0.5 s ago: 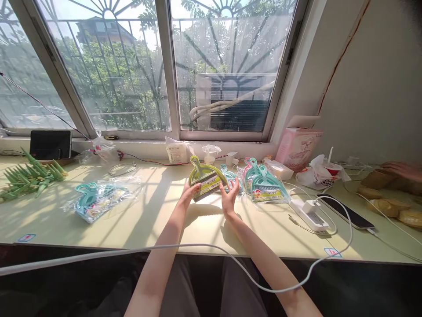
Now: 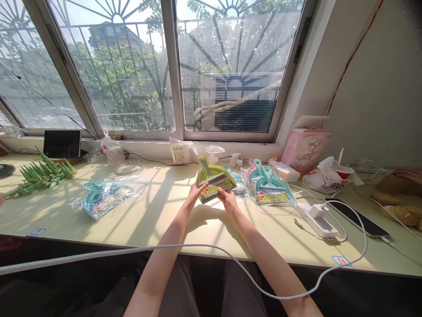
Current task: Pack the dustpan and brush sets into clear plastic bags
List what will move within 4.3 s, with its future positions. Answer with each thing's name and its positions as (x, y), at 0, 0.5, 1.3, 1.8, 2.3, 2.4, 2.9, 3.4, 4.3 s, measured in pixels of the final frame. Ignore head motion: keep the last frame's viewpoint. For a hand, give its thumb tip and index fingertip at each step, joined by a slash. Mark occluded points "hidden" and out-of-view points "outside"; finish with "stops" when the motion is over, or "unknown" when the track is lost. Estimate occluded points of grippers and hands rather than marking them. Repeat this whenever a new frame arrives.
green dustpan and brush set: (215, 180) (214, 182) (209, 189) (210, 190) (212, 190) (211, 190) (209, 194) (210, 193) (209, 184)
yellow printed label card: (216, 188) (215, 188) (213, 193) (213, 193) (214, 193) (214, 193) (213, 196) (213, 195) (213, 190)
clear plastic bag: (130, 188) (132, 188) (177, 200) (165, 187) (169, 187) (165, 188) (185, 189) (186, 174) (209, 166)
left hand: (212, 181)/(210, 178) (144, 198)/(146, 196) (167, 194)/(179, 190) (160, 185)/(161, 183) (172, 189)/(176, 188) (174, 190)/(179, 184) (183, 193)/(184, 187) (183, 182)/(188, 181) (202, 167)/(209, 168)
right hand: (217, 186)/(219, 186) (217, 189)/(222, 186) (215, 193)/(218, 186) (216, 193)/(221, 188) (217, 192)/(222, 188) (217, 193)/(221, 189) (215, 196)/(219, 191) (216, 195)/(220, 190) (214, 188)/(217, 179)

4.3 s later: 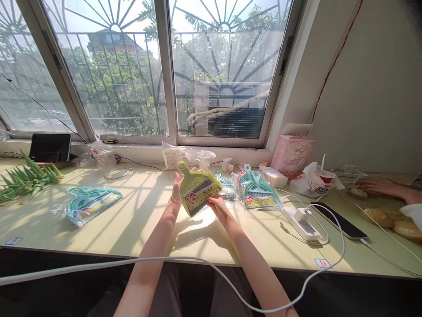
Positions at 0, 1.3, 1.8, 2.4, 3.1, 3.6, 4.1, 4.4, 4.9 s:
green dustpan and brush set: (197, 189) (203, 184) (213, 180) (218, 179) (218, 180) (204, 181) (206, 184) stops
yellow printed label card: (201, 195) (205, 190) (217, 188) (221, 185) (220, 186) (204, 184) (206, 188) stops
clear plastic bag: (194, 172) (201, 176) (213, 177) (216, 175) (217, 178) (203, 182) (206, 185) stops
right hand: (202, 194)/(205, 184) (206, 192)/(211, 190) (216, 189)/(222, 188) (219, 186)/(224, 186) (220, 184)/(225, 186) (218, 188)/(218, 184) (215, 186)/(220, 187) (218, 188)/(216, 186) (220, 186)/(220, 178)

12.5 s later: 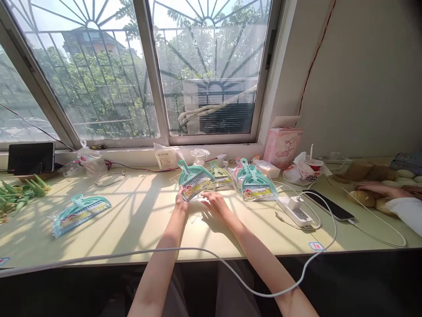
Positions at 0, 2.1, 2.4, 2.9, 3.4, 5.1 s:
teal dustpan: (194, 179) (186, 181) (190, 181) (205, 192) (170, 206) (207, 206)
teal hand brush: (196, 180) (189, 184) (192, 184) (214, 196) (229, 218) (207, 207)
yellow printed label card: (198, 187) (264, 184) (268, 197) stops
clear plastic bag: (194, 182) (115, 194) stops
left hand: (185, 179)/(189, 182) (179, 178)/(181, 180) (179, 179)/(182, 178) (200, 188)/(201, 182) (160, 187)/(154, 192) (206, 195)/(203, 197)
right hand: (203, 200)/(201, 201) (261, 174)/(251, 171) (247, 175)/(242, 174) (208, 185)/(213, 191) (224, 203)/(229, 207) (205, 190)/(204, 191)

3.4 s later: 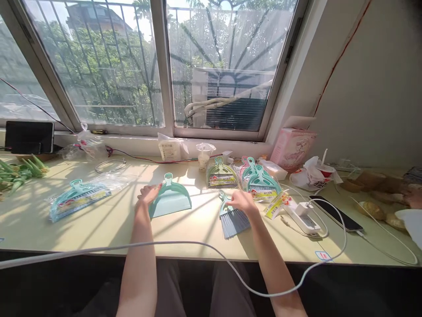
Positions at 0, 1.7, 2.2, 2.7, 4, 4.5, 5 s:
teal dustpan: (170, 199) (210, 203) (209, 204) (205, 204) (164, 198) stops
teal hand brush: (232, 217) (210, 204) (209, 206) (205, 206) (165, 199) stops
left hand: (162, 179)/(155, 184) (211, 192)/(206, 194) (210, 188)/(205, 194) (206, 187)/(200, 193) (210, 181)/(206, 176) unknown
right hand: (227, 201)/(232, 206) (209, 186)/(208, 187) unknown

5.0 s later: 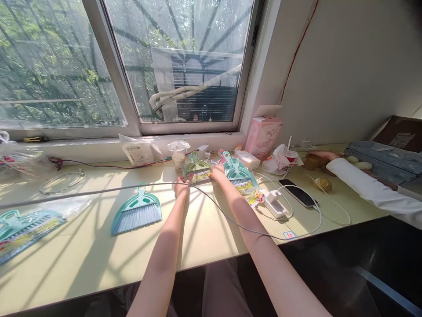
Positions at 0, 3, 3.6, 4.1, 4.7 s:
teal dustpan: (137, 212) (160, 188) (159, 192) (158, 190) (162, 189)
teal hand brush: (138, 214) (162, 191) (160, 196) (160, 194) (164, 193)
yellow printed label card: (255, 199) (209, 224) (210, 215) (221, 214) (209, 213)
left hand: (187, 180)/(185, 177) (152, 189)/(153, 186) (152, 189)/(152, 186) (154, 189)/(149, 187) (156, 189)/(152, 186)

